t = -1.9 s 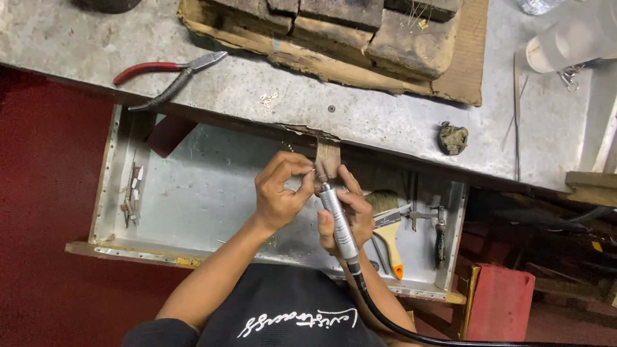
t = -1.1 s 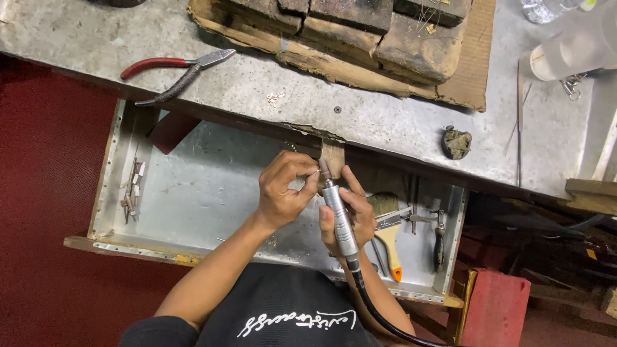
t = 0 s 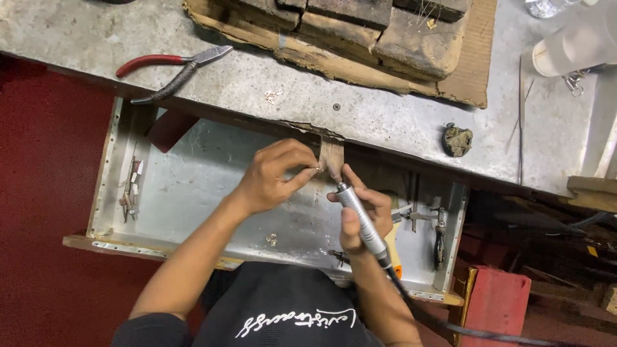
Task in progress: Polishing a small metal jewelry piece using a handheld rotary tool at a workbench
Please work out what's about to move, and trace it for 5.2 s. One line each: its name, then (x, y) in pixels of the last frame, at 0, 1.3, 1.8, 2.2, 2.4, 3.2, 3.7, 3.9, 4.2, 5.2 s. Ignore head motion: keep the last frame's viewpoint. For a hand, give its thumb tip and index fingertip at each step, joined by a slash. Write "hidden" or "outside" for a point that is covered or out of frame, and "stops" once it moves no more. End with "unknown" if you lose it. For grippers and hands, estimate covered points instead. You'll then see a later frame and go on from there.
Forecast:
silver rotary tool handpiece: (362, 220) (364, 218) (341, 220) (339, 220) (339, 220) (339, 220) (340, 220) (356, 217) (360, 215) (344, 229)
small metal jewelry piece: (319, 169) (317, 168) (319, 169) (318, 169) (317, 168) (318, 169) (317, 168) (320, 172) (325, 187) (318, 169)
left hand: (315, 166)/(317, 167) (316, 167)/(318, 167) (317, 167)/(315, 172) (315, 166)/(314, 171) (315, 166)/(314, 171) (316, 167)/(315, 171) (315, 166)/(314, 170) (316, 171)/(316, 175) (322, 184)/(324, 186) (318, 166)/(316, 168)
right hand: (345, 210)/(355, 194) (347, 208)/(353, 192) (322, 208)/(340, 195) (321, 207)/(339, 194) (319, 208)/(338, 194) (320, 207)/(339, 192) (322, 207)/(339, 193) (332, 202)/(351, 185) (328, 191)/(348, 185) (327, 217)/(340, 200)

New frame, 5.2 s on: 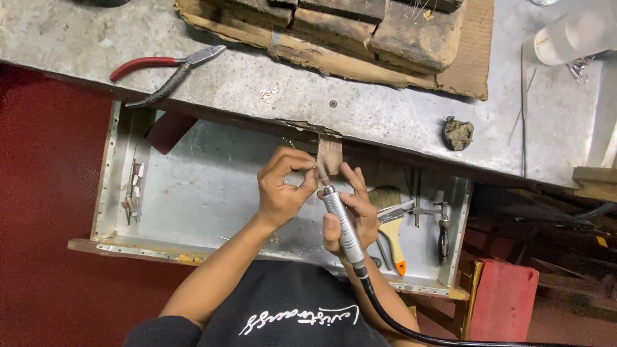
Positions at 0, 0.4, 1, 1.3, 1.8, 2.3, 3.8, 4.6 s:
silver rotary tool handpiece: (343, 227) (342, 223) (338, 227) (341, 226) (338, 228) (339, 216) (335, 222) (355, 211)
right hand: (325, 216)/(338, 197) (325, 212)/(338, 196) (322, 214)/(334, 197) (325, 214)/(336, 198) (323, 214)/(335, 198) (318, 204)/(337, 188) (316, 209)/(333, 191) (329, 196)/(344, 183)

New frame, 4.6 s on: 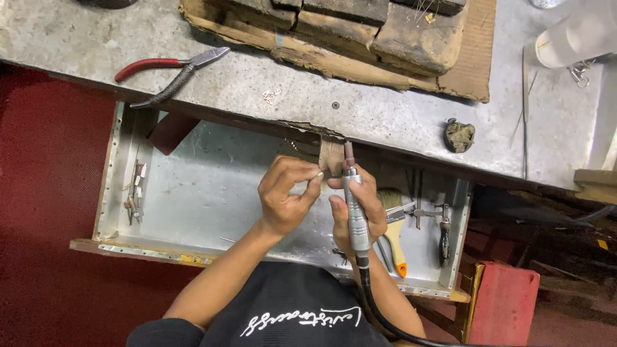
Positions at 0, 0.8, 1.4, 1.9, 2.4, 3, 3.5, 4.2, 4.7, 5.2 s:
silver rotary tool handpiece: (357, 213) (353, 215) (350, 219) (342, 230) stops
right hand: (331, 198)/(346, 185) (327, 186)/(336, 185) (338, 220)/(346, 185) (325, 218)/(337, 201) (328, 217)/(339, 199) (325, 217)/(339, 198) (325, 216)/(338, 198) (332, 217)/(342, 196) (331, 218)/(343, 194) (331, 221)/(339, 201)

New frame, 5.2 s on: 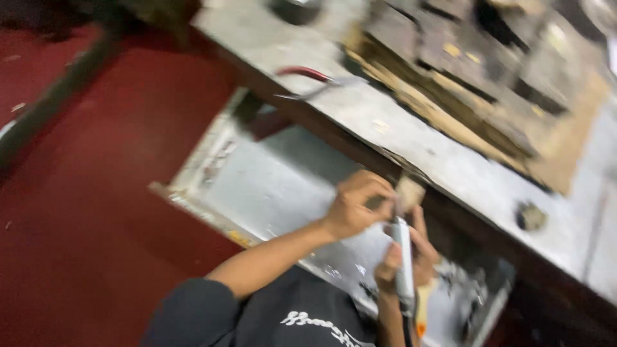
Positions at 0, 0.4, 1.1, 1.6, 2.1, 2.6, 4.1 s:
silver rotary tool handpiece: (404, 258) (403, 258) (401, 260) (402, 252) (399, 252) (400, 254) (427, 257)
small metal jewelry piece: (393, 199) (392, 199) (391, 198) (394, 199) (393, 198) (392, 197) (398, 225)
left hand: (392, 198)/(393, 199) (390, 197)/(390, 200) (392, 196)/(391, 199) (391, 196)/(390, 199) (392, 197)/(390, 199) (390, 195)/(389, 198) (394, 222)/(391, 221)
right hand: (394, 246)/(402, 233) (393, 242)/(405, 230) (390, 244)/(401, 232) (390, 235)/(405, 225) (386, 235)/(403, 224) (387, 237)/(403, 226) (402, 227)/(422, 227)

